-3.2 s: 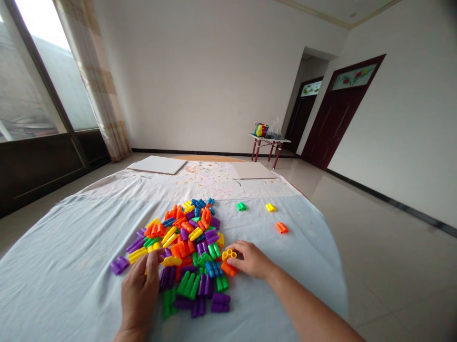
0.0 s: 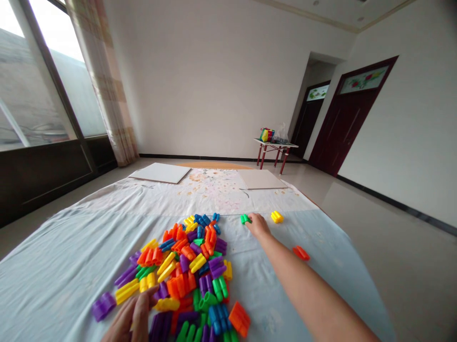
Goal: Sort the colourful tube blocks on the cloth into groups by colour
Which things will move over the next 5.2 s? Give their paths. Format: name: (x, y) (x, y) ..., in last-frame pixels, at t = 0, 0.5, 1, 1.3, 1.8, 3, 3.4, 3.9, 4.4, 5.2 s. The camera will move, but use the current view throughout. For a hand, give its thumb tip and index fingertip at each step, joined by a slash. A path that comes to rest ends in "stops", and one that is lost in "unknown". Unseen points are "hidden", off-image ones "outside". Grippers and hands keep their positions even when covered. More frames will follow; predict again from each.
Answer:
purple tube block: (217, 267) (217, 267) (231, 272) (227, 269) (223, 274) (258, 259) (254, 260) (255, 258) stops
right hand: (250, 223)/(247, 219) (224, 265)/(222, 250) (233, 286)/(231, 265) (240, 281)/(235, 264) (232, 273)/(232, 263) (256, 266)/(252, 252) (254, 265)/(251, 252) (255, 261)/(253, 250) (255, 261)/(252, 251) (289, 249)/(288, 237)

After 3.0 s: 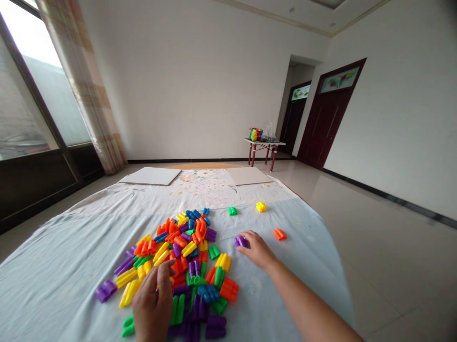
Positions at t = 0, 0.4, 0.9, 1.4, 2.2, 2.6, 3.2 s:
left hand: (166, 270)/(174, 266) (166, 269)/(174, 264) (154, 268)/(163, 266) (115, 278)/(128, 270) unknown
right hand: (240, 249)/(237, 237) (239, 248)/(237, 237) (240, 245)/(238, 236) (239, 244)/(238, 237) (269, 232)/(269, 223) (281, 237)/(281, 230) (229, 269)/(219, 260)

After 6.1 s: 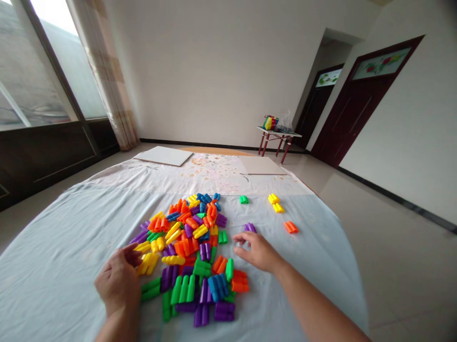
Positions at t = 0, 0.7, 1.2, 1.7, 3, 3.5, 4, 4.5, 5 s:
green tube block: (230, 269) (237, 260) (238, 257) (260, 236) (254, 201) stops
green tube block: (223, 237) (223, 237) (223, 237) (223, 237) (223, 237) (223, 237) (225, 237) (262, 199) (259, 200)
right hand: (235, 251)/(232, 240) (239, 247)/(242, 257) (243, 265)/(237, 256) (261, 240)/(261, 233) (248, 214)/(245, 213) (225, 245)/(221, 235) (229, 241)/(224, 232) (264, 202)/(261, 199) (263, 202)/(258, 198)

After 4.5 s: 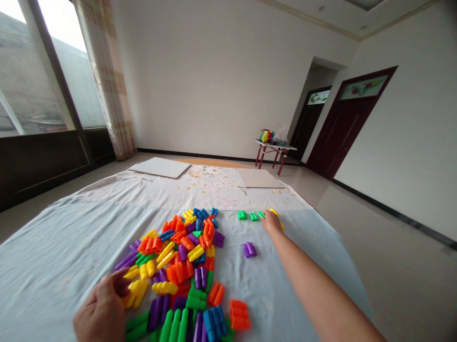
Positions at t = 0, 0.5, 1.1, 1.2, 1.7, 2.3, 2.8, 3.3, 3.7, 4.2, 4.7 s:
purple tube block: (218, 239) (218, 239) (218, 239) (218, 239) (222, 243) (222, 260) (262, 245) (267, 248) stops
orange triple tube block: (240, 314) (240, 314) (240, 314) (240, 314) (240, 314) (240, 314) (240, 314) (240, 314) (240, 314) (236, 287) (236, 286)
right hand: (264, 218)/(261, 214) (263, 218)/(258, 214) (210, 272)/(204, 266) (203, 276)/(196, 263) (224, 251)/(217, 237) (221, 265)/(220, 252) (268, 254)/(258, 236) (273, 254)/(262, 243) (257, 261)/(248, 247) (243, 307)/(225, 282) (235, 300)/(224, 280)

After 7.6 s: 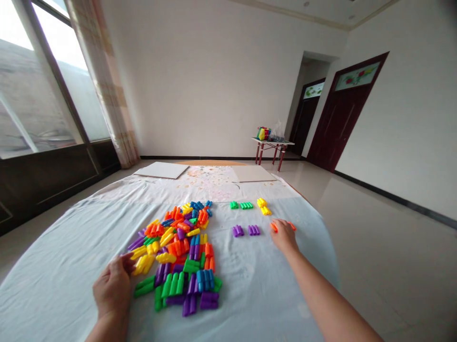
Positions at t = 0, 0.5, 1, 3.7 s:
orange double tube block: (208, 250) (208, 250) (208, 250) (292, 237)
right hand: (274, 228)/(271, 221) (288, 226)/(283, 221) (266, 225)/(261, 219) (284, 235)/(282, 227)

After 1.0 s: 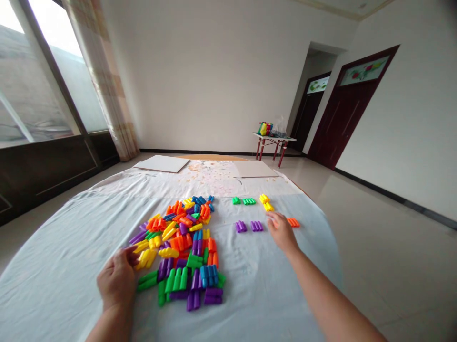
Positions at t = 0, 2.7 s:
orange double tube block: (212, 245) (296, 233)
right hand: (270, 221)/(265, 215) (288, 232)/(286, 223)

